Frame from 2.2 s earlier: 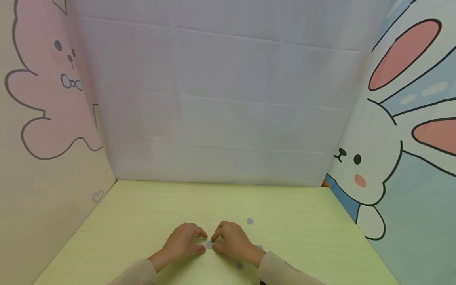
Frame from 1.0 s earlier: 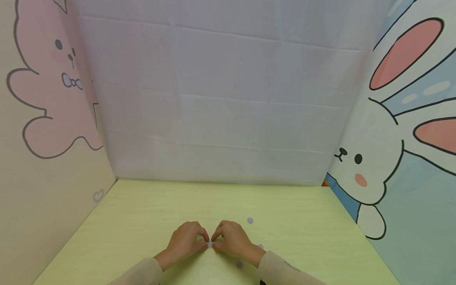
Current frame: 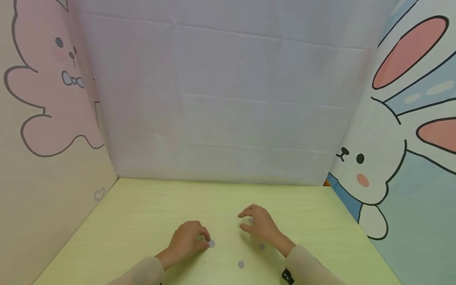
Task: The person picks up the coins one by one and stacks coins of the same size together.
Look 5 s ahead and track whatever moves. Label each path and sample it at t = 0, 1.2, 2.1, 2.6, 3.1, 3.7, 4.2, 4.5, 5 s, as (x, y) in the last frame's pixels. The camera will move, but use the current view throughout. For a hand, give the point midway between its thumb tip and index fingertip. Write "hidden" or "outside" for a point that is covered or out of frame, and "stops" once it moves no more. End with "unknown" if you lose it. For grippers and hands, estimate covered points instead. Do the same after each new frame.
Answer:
medium silver coin: (252, 220) (253, 220) (252, 220) (251, 221) (251, 221) (248, 225) (239, 230) (235, 234) (228, 238)
right hand: (238, 223) (250, 222) (250, 223) (250, 223) (250, 223) (246, 226) (238, 231) (233, 234) (226, 237)

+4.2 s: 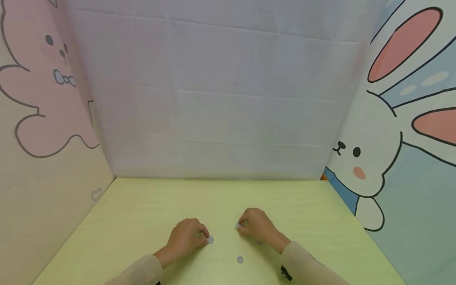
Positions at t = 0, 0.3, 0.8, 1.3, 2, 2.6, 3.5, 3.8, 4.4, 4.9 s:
medium silver coin: (238, 226) (234, 230) (227, 234) (222, 236) (216, 238) (212, 239) stops
right hand: (237, 227) (232, 230) (225, 234) (220, 236) (215, 239) (212, 241) stops

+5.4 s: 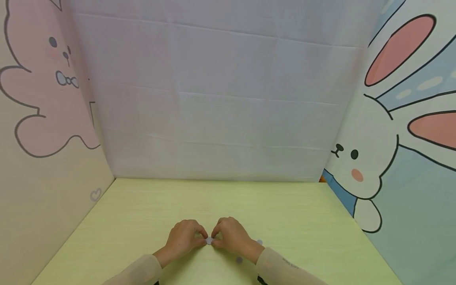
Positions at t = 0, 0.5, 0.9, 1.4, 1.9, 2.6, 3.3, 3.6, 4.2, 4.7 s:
small silver coin: (239, 260) (239, 260) (239, 260) (239, 260) (239, 260) (239, 260) (240, 260) (239, 258) (238, 251) (236, 243)
right hand: (211, 242) (211, 242) (214, 241) (232, 240) (237, 254) (239, 260) (238, 260) (236, 260) (236, 252) (235, 244)

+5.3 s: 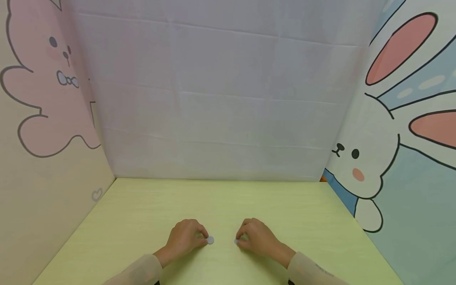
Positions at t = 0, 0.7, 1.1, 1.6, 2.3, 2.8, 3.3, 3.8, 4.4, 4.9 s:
left hand: (207, 242) (207, 242) (207, 242) (206, 242) (207, 242) (213, 239) (224, 240) (232, 242) stops

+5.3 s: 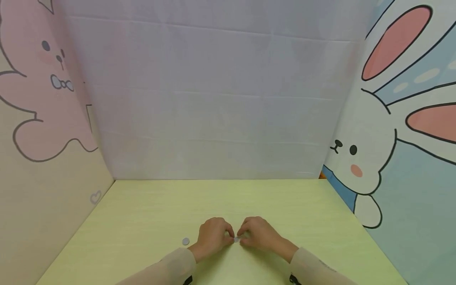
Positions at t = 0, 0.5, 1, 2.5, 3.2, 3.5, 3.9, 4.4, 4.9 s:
small silver coin: hidden (260, 241) (260, 241) (259, 240) (252, 239) (248, 239) (244, 239) (239, 239) (236, 239)
right hand: (239, 239) (256, 234) (260, 240) (256, 241) (250, 241) (246, 241) (243, 239) (238, 239) (235, 239)

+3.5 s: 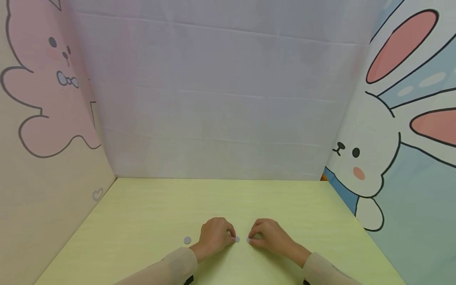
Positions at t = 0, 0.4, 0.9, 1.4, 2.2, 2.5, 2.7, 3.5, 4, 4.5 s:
small silver coin: (249, 239) (246, 239) (241, 239) (238, 238) stops
right hand: (247, 241) (244, 239) (239, 239) stops

